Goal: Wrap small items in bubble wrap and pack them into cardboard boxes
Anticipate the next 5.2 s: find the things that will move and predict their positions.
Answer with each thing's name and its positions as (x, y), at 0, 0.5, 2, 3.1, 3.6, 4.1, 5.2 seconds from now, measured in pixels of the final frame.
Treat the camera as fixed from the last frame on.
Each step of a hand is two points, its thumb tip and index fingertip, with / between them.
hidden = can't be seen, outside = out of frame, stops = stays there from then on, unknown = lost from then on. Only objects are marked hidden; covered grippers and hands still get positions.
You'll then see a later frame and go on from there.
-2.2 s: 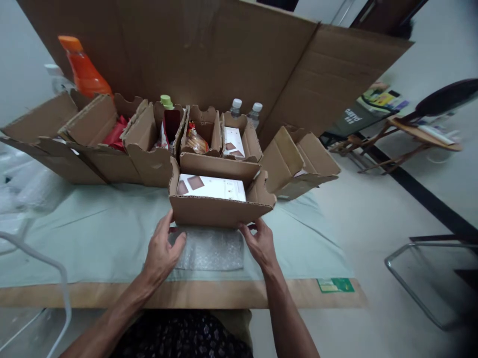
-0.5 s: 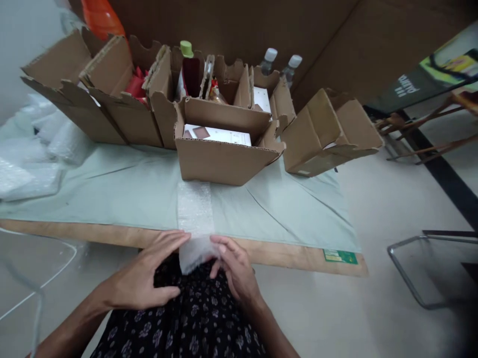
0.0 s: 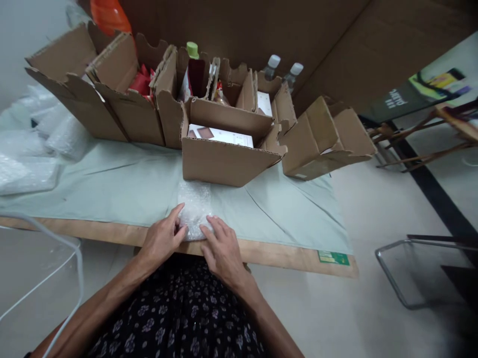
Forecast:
cardboard box with white carton: (228, 148) (228, 148) (228, 148) (228, 148) (225, 151) (191, 152) (226, 185)
bubble wrap sheet: (194, 211) (191, 215) (201, 226) hidden hidden hidden (269, 201)
left hand: (183, 225)/(184, 205) (181, 228)/(186, 222) (196, 235)/(207, 232) (190, 214)/(194, 212) (203, 169)/(191, 147) (168, 173)/(161, 159) (199, 201)/(188, 182)
right hand: (206, 244)/(198, 230) (204, 226)/(197, 219) (207, 234)/(208, 214) (264, 141)/(263, 146) (255, 175)/(257, 164) (243, 177)/(246, 157) (258, 229)/(284, 183)

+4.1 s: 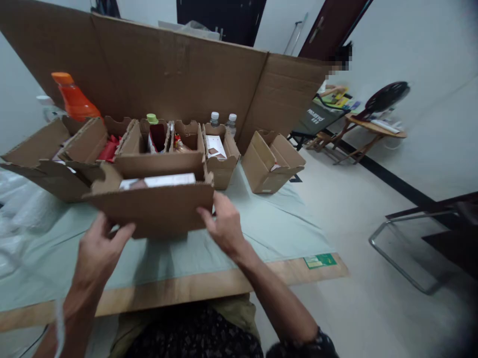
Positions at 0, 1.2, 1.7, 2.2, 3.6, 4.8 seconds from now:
cardboard box with white carton: (155, 198) (198, 217) (273, 207) (259, 175) (249, 159) (249, 159)
cardboard box with white carton: (220, 154) (220, 154) (220, 154) (220, 154) (231, 184) (171, 191)
left hand: (137, 221)/(130, 210) (174, 240)/(163, 223) (215, 236)/(214, 215) (216, 239)/(221, 228) (198, 224)/(186, 204) (147, 219)/(140, 206)
right hand: (204, 209)/(203, 191) (233, 252)/(245, 203) (270, 237)/(311, 227) (244, 194)/(280, 189) (246, 210)/(239, 208) (209, 211)/(215, 191)

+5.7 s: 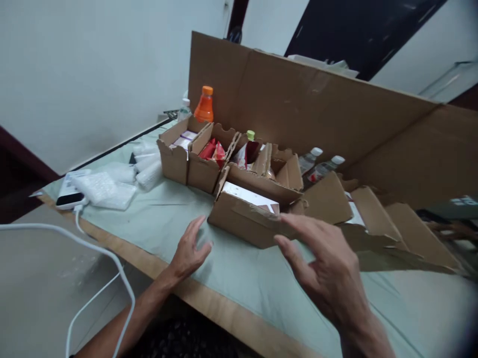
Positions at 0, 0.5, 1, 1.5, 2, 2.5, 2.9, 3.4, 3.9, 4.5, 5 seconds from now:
cardboard box with white carton: (254, 210) (254, 210) (254, 210) (254, 210) (254, 210) (254, 210) (254, 210) (253, 210) (245, 207) stops
bubble wrap sheet: (97, 186) (97, 186) (97, 186) (97, 186) (171, 239) (211, 257) (234, 261) (244, 261) (244, 261) (243, 279) (288, 343)
white charging cable: (116, 261) (139, 268) (175, 280) stops
left hand: (209, 239)/(208, 215) (184, 265)/(196, 251) (142, 224)/(152, 224) (91, 229)/(113, 222) (140, 228)/(165, 221) (207, 246)/(197, 237) (209, 246)/(202, 234) (222, 223)/(212, 201) (206, 230)/(197, 205) (195, 250)/(195, 249) (280, 283)/(293, 270)

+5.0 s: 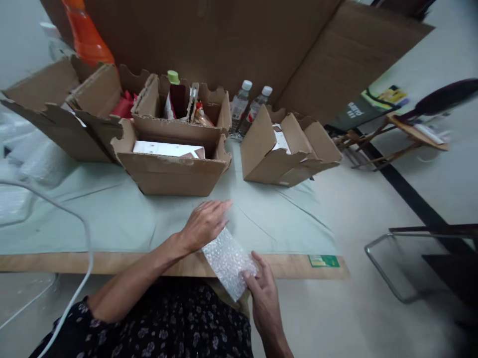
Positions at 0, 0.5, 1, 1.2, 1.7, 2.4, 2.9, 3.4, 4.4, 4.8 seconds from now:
bubble wrap sheet: (228, 261) (221, 250) (228, 241) (230, 240) (226, 227) (227, 227) (226, 230) (231, 225) (231, 195) (218, 142)
left hand: (224, 219)/(232, 204) (191, 226)/(198, 207) (191, 242)/(216, 229) (199, 269)/(221, 253) (203, 238)/(209, 225) (204, 235)/(210, 227) (204, 239)/(213, 229) (210, 234)/(207, 223) (187, 228)/(191, 223) (178, 219)/(181, 215)
right hand: (244, 268)/(249, 253) (236, 283)/(234, 268) (229, 292)/(226, 267) (236, 287)/(228, 267) (237, 264)/(231, 250) (238, 244)/(234, 235) (228, 242)/(222, 236) (231, 234)/(228, 227) (256, 197)/(254, 188) (229, 134)/(231, 135)

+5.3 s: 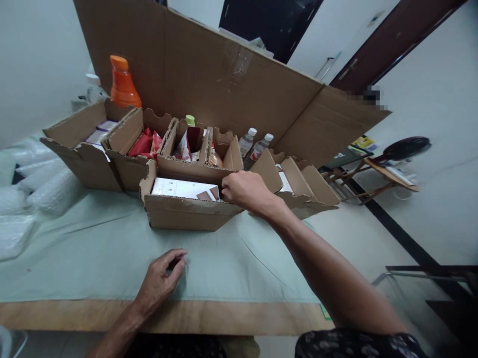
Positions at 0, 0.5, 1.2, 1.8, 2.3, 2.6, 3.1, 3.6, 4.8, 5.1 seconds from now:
cardboard box with white carton: (190, 199) (190, 200) (226, 232) (181, 234) (158, 237) (195, 224) (262, 241) (265, 221) (253, 183) (253, 175)
bubble wrap sheet: hidden hidden hidden (219, 254) (201, 262) (233, 256) (279, 278) (264, 253) hidden hidden
left hand: (185, 260)/(187, 255) (160, 220)/(141, 198) (185, 253)/(175, 230) (132, 258)/(117, 232) (125, 260)/(116, 250) (163, 243)/(151, 230) (226, 232)/(223, 213) (243, 230)/(241, 213) (235, 223)/(225, 201) (229, 227)/(223, 209)
right hand: (229, 189)/(228, 193) (226, 223)/(226, 209) (251, 263)/(253, 251) (226, 283)/(243, 236) (201, 299)/(220, 232) (228, 290)/(247, 231) (262, 294)/(296, 267) (264, 277)/(286, 258) (233, 234)/(235, 211) (232, 230)/(236, 209)

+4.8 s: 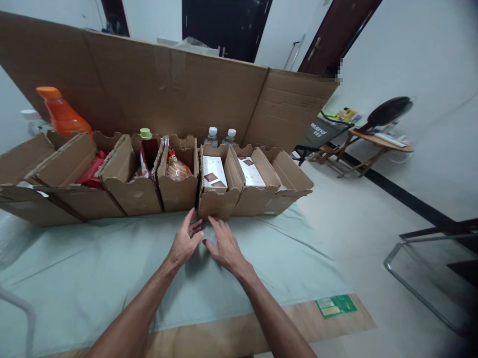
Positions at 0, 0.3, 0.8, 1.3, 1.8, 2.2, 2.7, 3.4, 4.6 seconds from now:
cardboard box with white carton: (219, 183) (220, 172) stops
cardboard box with snack bag: (178, 174) (178, 174) (178, 174) (176, 171) (183, 235) (212, 267) (161, 224) (195, 205) (195, 205)
left hand: (204, 229)/(194, 207) (196, 235)/(191, 216) (153, 271)/(160, 258) (142, 278)/(152, 267) (122, 276)/(130, 260) (154, 292)/(151, 250) (129, 262)/(106, 238) (98, 291)/(108, 266) (82, 302)/(88, 285)
right hand: (206, 241)/(205, 216) (207, 237)/(208, 213) (203, 239)/(198, 230) (176, 186)/(174, 178) (208, 279)/(192, 280) (261, 341)/(272, 302) (194, 250)/(197, 227) (170, 286)/(164, 279) outside

